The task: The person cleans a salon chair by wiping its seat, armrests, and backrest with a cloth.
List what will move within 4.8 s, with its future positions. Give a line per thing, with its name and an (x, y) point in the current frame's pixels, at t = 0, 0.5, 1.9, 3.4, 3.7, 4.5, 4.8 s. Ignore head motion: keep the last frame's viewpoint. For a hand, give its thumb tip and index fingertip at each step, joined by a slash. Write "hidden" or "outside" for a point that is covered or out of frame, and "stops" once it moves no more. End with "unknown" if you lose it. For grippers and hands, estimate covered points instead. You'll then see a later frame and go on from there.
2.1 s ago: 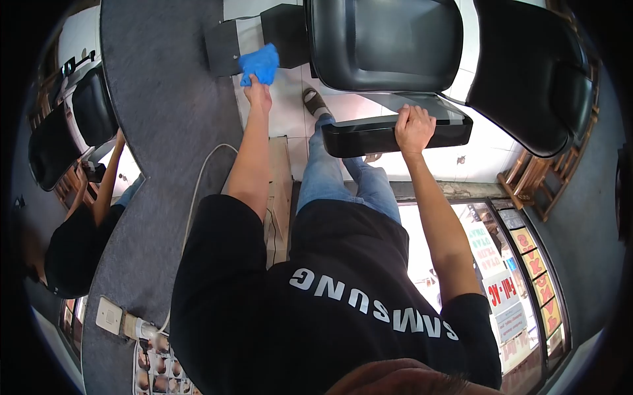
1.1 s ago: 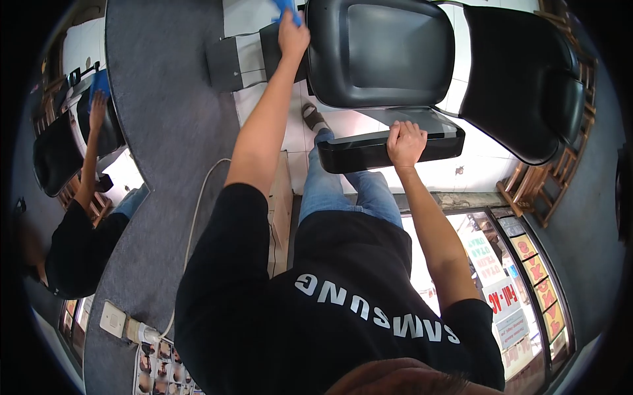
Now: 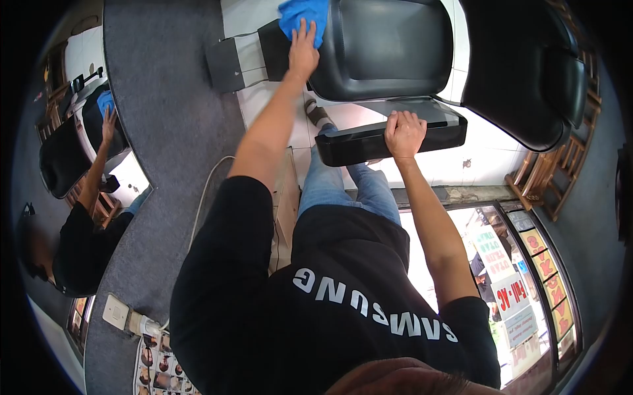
blue cleaning cloth: (303, 17) (310, 146) (441, 143) (357, 158) (369, 161) (361, 182) (467, 139)
left hand: (311, 47)/(313, 22) (307, 136)/(309, 136) (452, 167)/(451, 148) (330, 164)/(340, 148) (359, 160)/(364, 153) (393, 161)/(368, 165) (487, 150)/(475, 141)
right hand: (394, 113)/(396, 122) (395, 112)/(395, 121) (468, 134)/(467, 123) (600, 145)/(596, 132) (586, 101)/(583, 93) (578, 93)/(571, 88) (579, 90)/(572, 88)

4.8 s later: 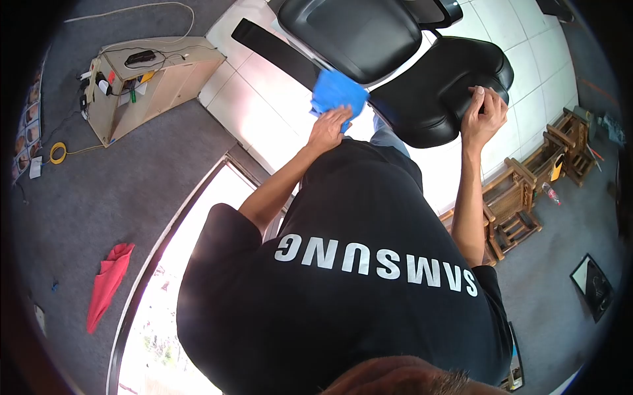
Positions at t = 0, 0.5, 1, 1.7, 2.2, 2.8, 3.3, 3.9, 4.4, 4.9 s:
blue cleaning cloth: (338, 96) outside (319, 48) (327, 71) (375, 86) (340, 70) (212, 59) (304, 90) (311, 94) (273, 66)
left hand: (349, 120)/(345, 108) (291, 4)/(280, 5) (331, 70)/(316, 68) (356, 89)/(347, 86) (378, 72)/(368, 79) (341, 78)/(340, 74) (205, 56)/(210, 64) (281, 79)/(294, 80) (307, 88)/(321, 98) (260, 62)/(275, 62)
right hand: (478, 88)/(472, 90) (481, 88)/(477, 90) (486, 83)/(486, 87) (493, 75)/(495, 76) (498, 73)/(499, 77) (489, 71)/(490, 73) (488, 69)/(484, 73) stops

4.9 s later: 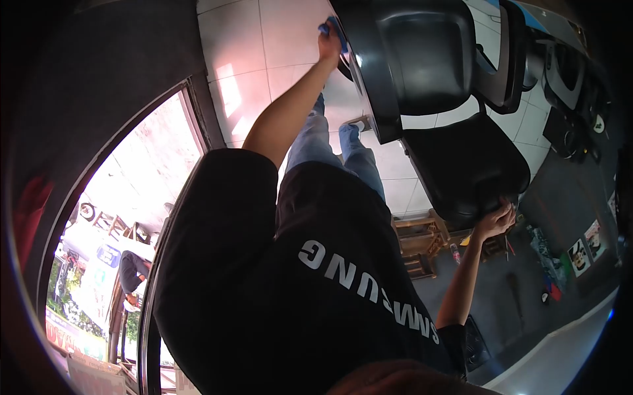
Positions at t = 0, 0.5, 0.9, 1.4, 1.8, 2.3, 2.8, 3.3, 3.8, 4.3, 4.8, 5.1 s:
blue cleaning cloth: (336, 35) (345, 66) (338, 69) (332, 45) (326, 22) outside (396, 43) (418, 180) (501, 256) (507, 215) (533, 171) (529, 184)
left hand: (330, 22)/(338, 31) (368, 83)/(370, 73) (325, 52)/(330, 59) (365, 51)/(363, 42) (358, 75)/(364, 77) outside (383, 71)/(392, 53) (430, 168)/(414, 162) (473, 271)/(491, 265) (478, 221)/(484, 206) (477, 220)/(481, 201) (474, 216)/(473, 197)
right hand: (510, 205)/(504, 197) (509, 205)/(503, 199) (509, 205)/(503, 199) (510, 205)/(503, 200) (511, 206)/(503, 199) (510, 208)/(504, 200) (509, 206)/(505, 198) (512, 212)/(506, 206) (497, 258)/(494, 239) (488, 222)/(499, 216) (530, 181)/(531, 174) (532, 198)/(533, 182)

